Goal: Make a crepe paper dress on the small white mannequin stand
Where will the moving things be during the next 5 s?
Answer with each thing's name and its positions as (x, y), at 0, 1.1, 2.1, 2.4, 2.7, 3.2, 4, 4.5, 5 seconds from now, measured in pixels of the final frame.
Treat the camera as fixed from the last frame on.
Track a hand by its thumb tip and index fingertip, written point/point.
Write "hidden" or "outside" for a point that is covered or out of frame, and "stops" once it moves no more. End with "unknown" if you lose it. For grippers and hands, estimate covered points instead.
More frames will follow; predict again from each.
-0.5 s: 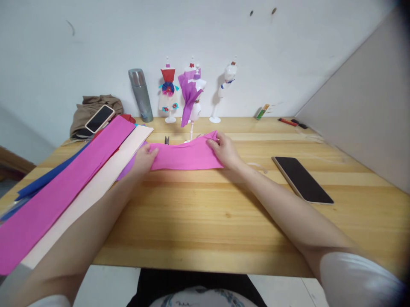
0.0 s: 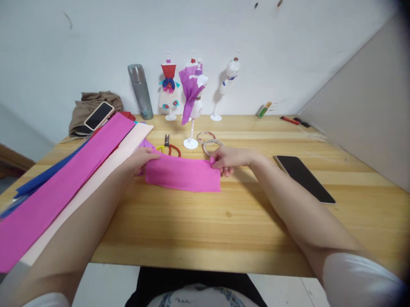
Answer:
small pink crepe paper sheet: (183, 173) (187, 182) (187, 182) (187, 182) (187, 182) (188, 182) (187, 185) (191, 183) (189, 172)
thin white tape roll: (213, 148) (216, 148) (223, 143) (235, 138) stops
right hand: (212, 169)/(214, 168) (210, 150)/(222, 154) (227, 139)/(227, 141) (244, 139)/(243, 140) (233, 136)/(232, 138) (204, 164)/(205, 165) (188, 178)/(177, 178) (188, 177)/(182, 178) (183, 187)/(174, 165)

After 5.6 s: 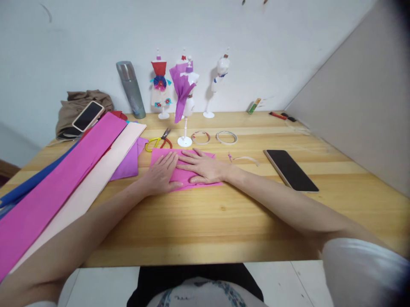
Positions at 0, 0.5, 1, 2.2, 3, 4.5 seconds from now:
small pink crepe paper sheet: (183, 171) (184, 173) (185, 172) (187, 169) (187, 169) (213, 151)
left hand: (183, 183)/(178, 157) (184, 188)/(176, 160) (183, 204)/(185, 174) (174, 188)/(174, 192) (177, 190)/(172, 191) (197, 142)/(196, 141)
right hand: (187, 184)/(174, 165) (196, 196)/(182, 173) (200, 194)/(187, 175) (199, 187)/(206, 189) (201, 187)/(204, 191) (226, 111)/(231, 116)

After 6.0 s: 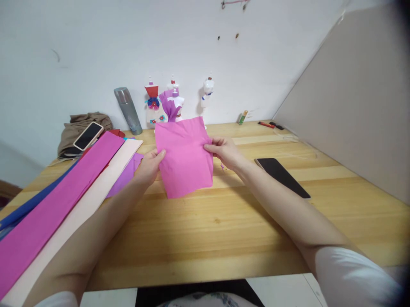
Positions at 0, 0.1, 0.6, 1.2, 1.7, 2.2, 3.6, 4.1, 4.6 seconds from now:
small pink crepe paper sheet: (184, 158) (185, 158) (186, 163) (183, 169) (183, 173) (191, 179) (192, 148) (187, 160) (197, 141)
left hand: (169, 150)/(171, 153) (169, 150)/(171, 153) (167, 154)/(167, 150) (170, 156)/(167, 150) (177, 157)/(176, 151) (183, 159)/(182, 165) (173, 147)/(183, 158) unknown
right hand: (201, 149)/(203, 146) (201, 146)/(205, 148) (205, 145)/(203, 141) (198, 153)/(197, 145) (193, 156)/(195, 160) (197, 156)/(198, 161) (180, 173)/(180, 177) (195, 154)/(196, 129) (203, 144)/(204, 139)

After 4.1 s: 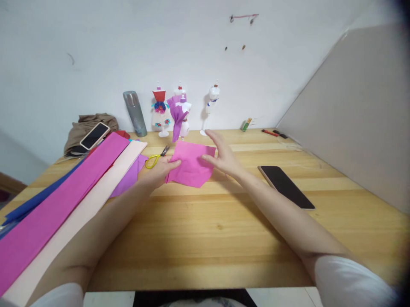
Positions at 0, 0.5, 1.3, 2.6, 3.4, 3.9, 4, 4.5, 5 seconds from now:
small pink crepe paper sheet: (192, 164) (203, 146) (208, 130) (205, 165) (198, 211) (191, 194) (189, 191) (188, 179) (186, 172)
right hand: (199, 158)/(201, 133) (208, 149)/(209, 144) (212, 133)/(215, 128) (213, 153)/(212, 151) (209, 205)/(208, 200) (198, 185)/(201, 183) (197, 185)/(197, 179) (201, 180)/(207, 179) (200, 174)/(201, 164)

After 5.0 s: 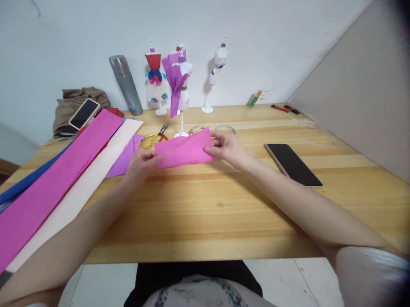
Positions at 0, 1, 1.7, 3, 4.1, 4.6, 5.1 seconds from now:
small pink crepe paper sheet: (184, 150) (186, 143) (181, 137) (188, 144) (180, 156) (183, 156) (183, 179)
left hand: (163, 155)/(157, 165) (168, 159)/(166, 154) (159, 154)/(163, 151) (167, 157)/(164, 146) (161, 153)/(155, 135) (158, 153)/(160, 140) unknown
right hand: (200, 151)/(201, 142) (204, 140)/(206, 138) (202, 148)/(202, 139) (207, 141)/(209, 136) (203, 148)/(197, 132) (203, 149)/(196, 144) (201, 167)/(193, 158)

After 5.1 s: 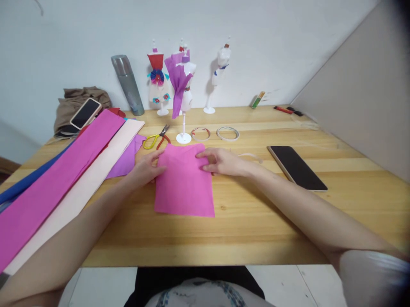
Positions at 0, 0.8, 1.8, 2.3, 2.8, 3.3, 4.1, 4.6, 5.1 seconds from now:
small pink crepe paper sheet: (184, 180) (186, 181) (188, 179) (188, 174) (193, 163) (183, 166) (186, 162) (185, 167) (183, 164)
right hand: (202, 169)/(195, 159) (196, 164)/(190, 157) (204, 156)/(209, 159) (200, 160)/(197, 144) (206, 151)/(208, 124) (198, 162)/(201, 161) (201, 156)/(200, 152) stops

